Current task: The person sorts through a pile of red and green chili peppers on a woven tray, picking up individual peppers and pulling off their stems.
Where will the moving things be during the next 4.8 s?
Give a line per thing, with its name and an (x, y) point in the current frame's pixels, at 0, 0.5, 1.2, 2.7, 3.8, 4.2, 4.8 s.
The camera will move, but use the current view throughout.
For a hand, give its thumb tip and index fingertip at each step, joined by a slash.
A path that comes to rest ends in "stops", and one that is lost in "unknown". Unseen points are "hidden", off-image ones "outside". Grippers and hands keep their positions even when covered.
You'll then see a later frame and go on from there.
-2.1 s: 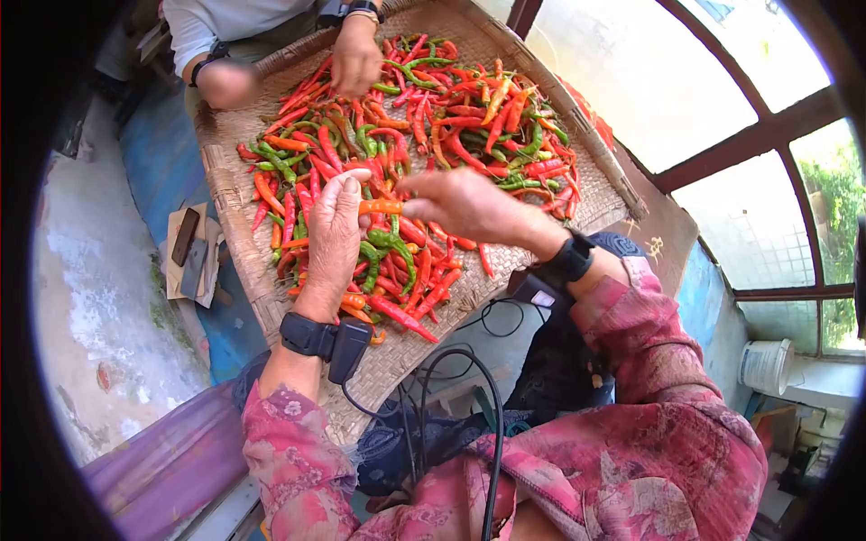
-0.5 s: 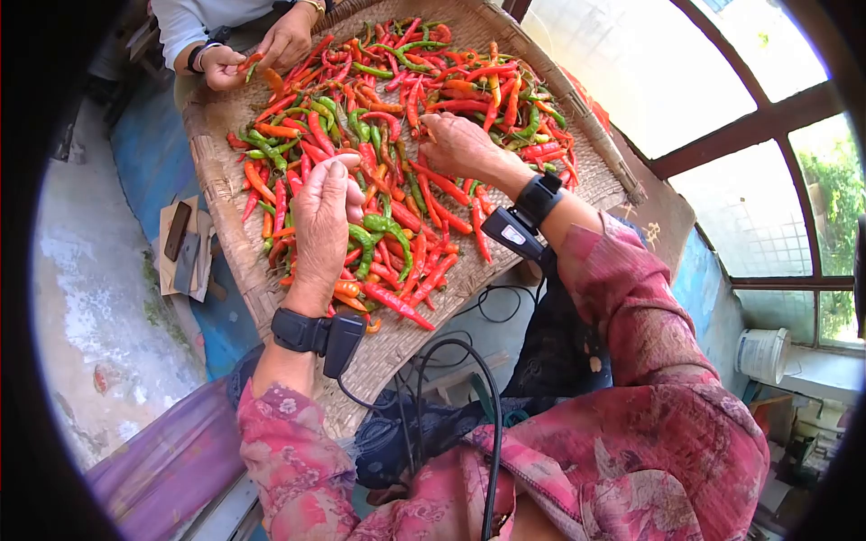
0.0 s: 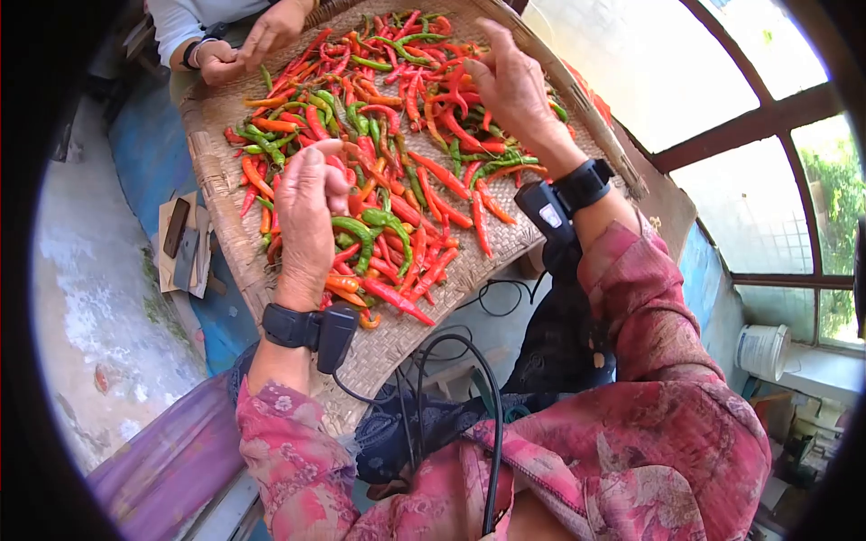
long red chili: hidden hidden (458, 66) (499, 60) (499, 60) hidden hidden
slender green chili: hidden hidden hidden (344, 177) (387, 149) (484, 57) (484, 57)
left hand: (313, 148)/(338, 144) (312, 146)/(345, 131) (383, 190)/(382, 183) (360, 177)/(356, 167) (380, 175)/(377, 156) (394, 190)/(391, 172) (408, 199)/(406, 183)
right hand: (472, 65)/(478, 37) (373, 184)/(383, 184) (503, 39)/(511, 24) (381, 188)/(386, 177) (410, 113)/(419, 119) (412, 194)/(447, 176) (422, 205)/(428, 201)

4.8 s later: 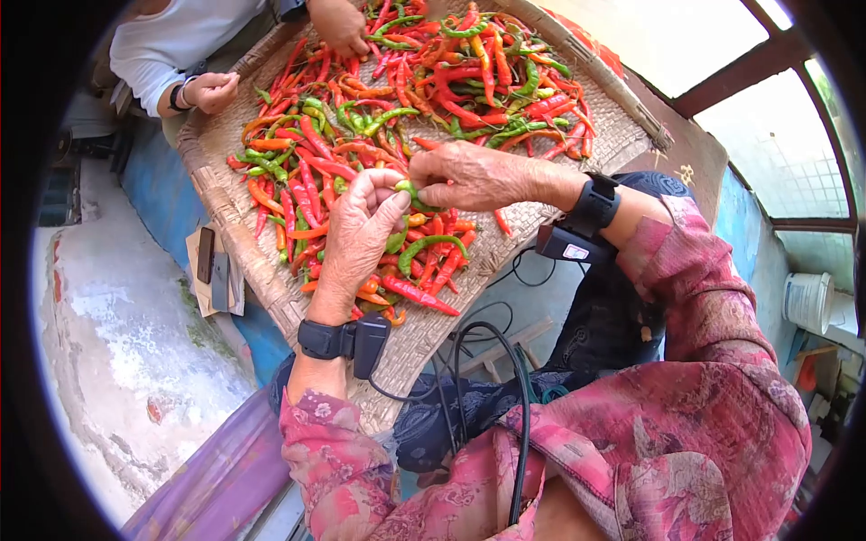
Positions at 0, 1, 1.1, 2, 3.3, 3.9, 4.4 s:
curved green chili: (410, 193) (472, 12) stops
short red chili: hidden (421, 135) (416, 87) hidden hidden hidden hidden
plump light green chili: hidden hidden hidden hidden hidden (429, 101) (380, 172)
bunch of red and yellow-green chilies: hidden hidden hidden hidden hidden (354, 151) (314, 179)
left hand: (406, 193)/(403, 176) (394, 191)/(398, 180) (396, 192)/(398, 182) (420, 197)/(422, 194) (430, 218)/(431, 210) (369, 197)/(361, 193) (356, 176)/(377, 164)
right hand: (421, 196)/(430, 190) (431, 139)/(418, 114) (433, 95)/(422, 77) (409, 159)/(429, 175) (402, 123)/(381, 115) (405, 139)/(410, 124) (365, 220)/(365, 194)

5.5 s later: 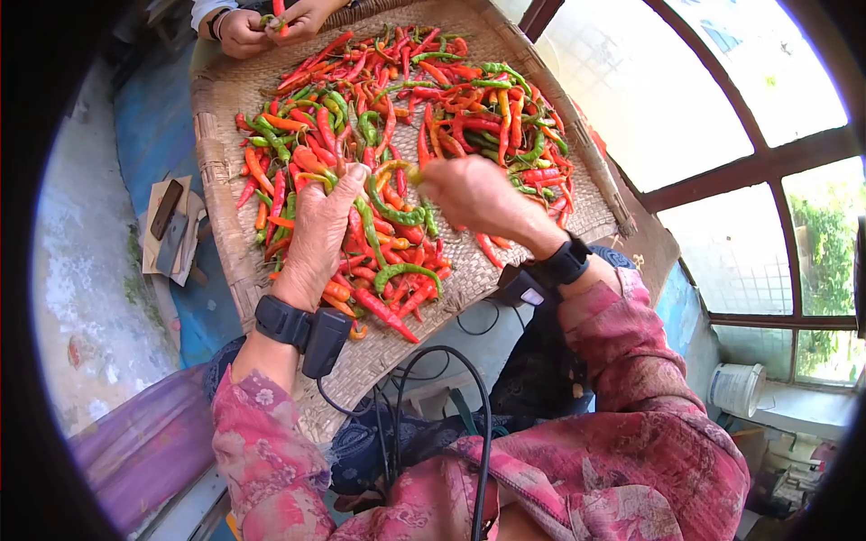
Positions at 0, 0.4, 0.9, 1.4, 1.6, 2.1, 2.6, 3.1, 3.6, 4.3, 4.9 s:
plump light green chili: (417, 174) (458, 134) (458, 134) (458, 134) (458, 134) (458, 134) (458, 134) hidden hidden hidden hidden
bunch of red and yellow-green chilies: (319, 170) (331, 170) (313, 168) (315, 167) (310, 169) (327, 171) (331, 169) (405, 223) (357, 224) hidden hidden
smooth green chili: hidden (383, 214) (450, 125) (463, 151) (463, 151) (463, 151) (463, 151) hidden hidden hidden hidden
brownish orange chili: hidden hidden hidden hidden (360, 201) (382, 190) (468, 118) hidden hidden hidden hidden
left hand: (362, 173)/(365, 180) (376, 173)/(378, 179) (357, 164)/(362, 175) (356, 159)/(365, 181) (348, 158)/(360, 187) (363, 167)/(376, 174) (367, 172)/(384, 182) (434, 236)/(428, 239) (347, 163)/(376, 169) (405, 202)/(405, 193) (405, 234)/(408, 218)
right hand: (425, 192)/(433, 190) (373, 233)/(387, 212) (459, 142)/(462, 130) (392, 214)/(393, 211) (449, 151)/(454, 149) (395, 202)/(408, 199) (507, 110)/(514, 101) (417, 157)/(418, 172) (422, 185)/(422, 170) (491, 98)/(500, 93) (427, 216)/(424, 208)

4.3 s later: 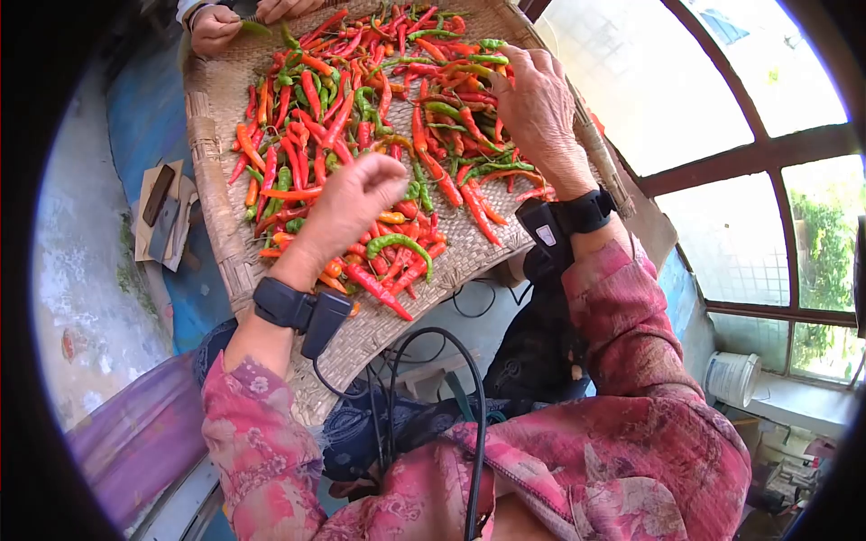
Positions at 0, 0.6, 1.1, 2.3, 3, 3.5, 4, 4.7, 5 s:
long thin green chili: hidden hidden hidden (521, 63) (531, 61) (538, 58) stops
long bright red chili: hidden hidden hidden (348, 142) (471, 53) (470, 66) stops
orange chili: hidden hidden hidden hidden hidden hidden (456, 88) (404, 123) (547, 39)
dark olive green chili: hidden hidden hidden hidden hidden hidden (397, 133) (406, 159) hidden
left hand: (399, 172)/(399, 165) (399, 207)/(402, 190) (436, 264)/(444, 235) (348, 153)/(342, 126) (355, 163)/(357, 144) (372, 175)/(374, 162) (375, 165)/(370, 138) (392, 180)/(389, 168) (389, 189)/(390, 174)
right hand: (489, 69)/(498, 65) (422, 190)/(419, 182) (511, 63)/(528, 54) (519, 66)/(534, 51) (492, 64)/(496, 61) (410, 150)/(392, 122) (423, 105)/(425, 95) (416, 127)/(409, 115) (548, 39)/(539, 37)

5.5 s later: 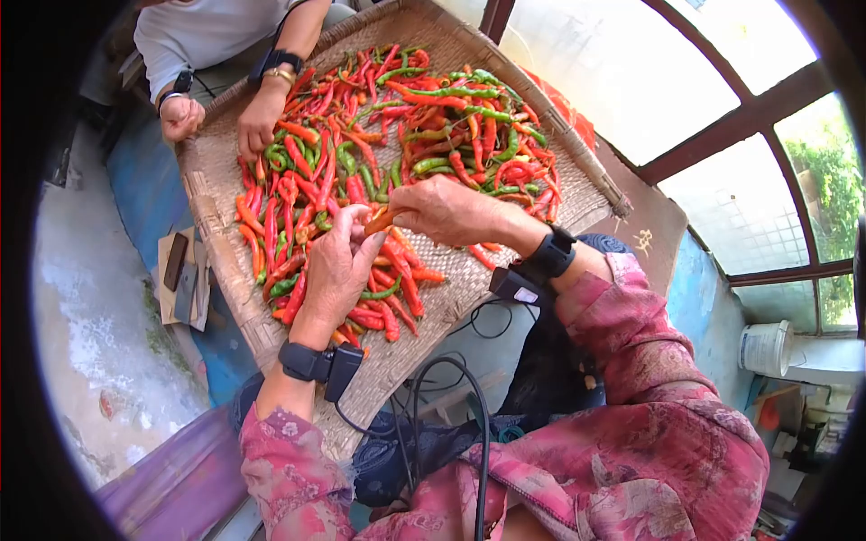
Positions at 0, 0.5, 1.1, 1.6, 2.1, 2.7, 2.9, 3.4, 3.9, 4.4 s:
orange chili: (380, 220) (503, 91) stops
small dark green chili: hidden hidden (397, 189) (385, 234) (378, 220) hidden hidden hidden hidden hidden
tapered red chili: hidden hidden hidden hidden hidden hidden hidden (386, 230) (432, 137) (392, 131)
left hand: (376, 234)/(369, 220) (374, 238)/(370, 233) (361, 230)/(354, 225) (373, 233)/(374, 216) (378, 229)/(371, 217) (355, 219)/(347, 192) (356, 216)/(350, 193) (374, 223)/(371, 201) (363, 214)/(373, 208) (372, 224)/(377, 216)
right hand: (400, 218)/(399, 216) (405, 194)/(384, 175) (404, 200)/(388, 187) (393, 245)/(395, 248) (385, 225)/(395, 217) (459, 111)/(462, 87) (408, 211)/(396, 201) (362, 211)/(368, 216) (435, 109)/(432, 103) (414, 257)/(409, 250)

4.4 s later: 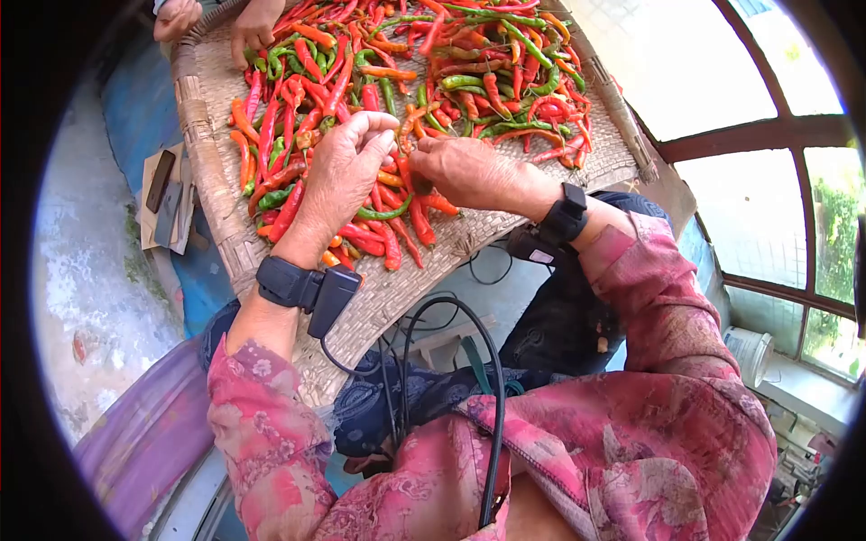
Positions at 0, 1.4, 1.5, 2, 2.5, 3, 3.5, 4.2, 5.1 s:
curved dull orange chili: hidden (431, 45) (452, 42) (523, 22) hidden hidden hidden hidden hidden
small orange chili: hidden (422, 132) (422, 132) (422, 132) (419, 129) (415, 126) (424, 159) hidden hidden
left hand: (389, 134)/(396, 127) (392, 138)/(393, 133) (400, 137)/(401, 138) (414, 151)/(420, 155) (418, 172)/(422, 172) (420, 169)/(420, 166) (438, 177)/(425, 182) (395, 143)/(398, 122) (337, 125)/(342, 102)
right hand: (429, 179)/(424, 171) (417, 73)/(426, 91) (421, 71)/(426, 92) (483, 28)/(469, 48) (415, 137)/(414, 124) (415, 133)/(410, 107) (427, 135)/(427, 154) (568, 34)/(544, 51) (606, 39)/(582, 43)

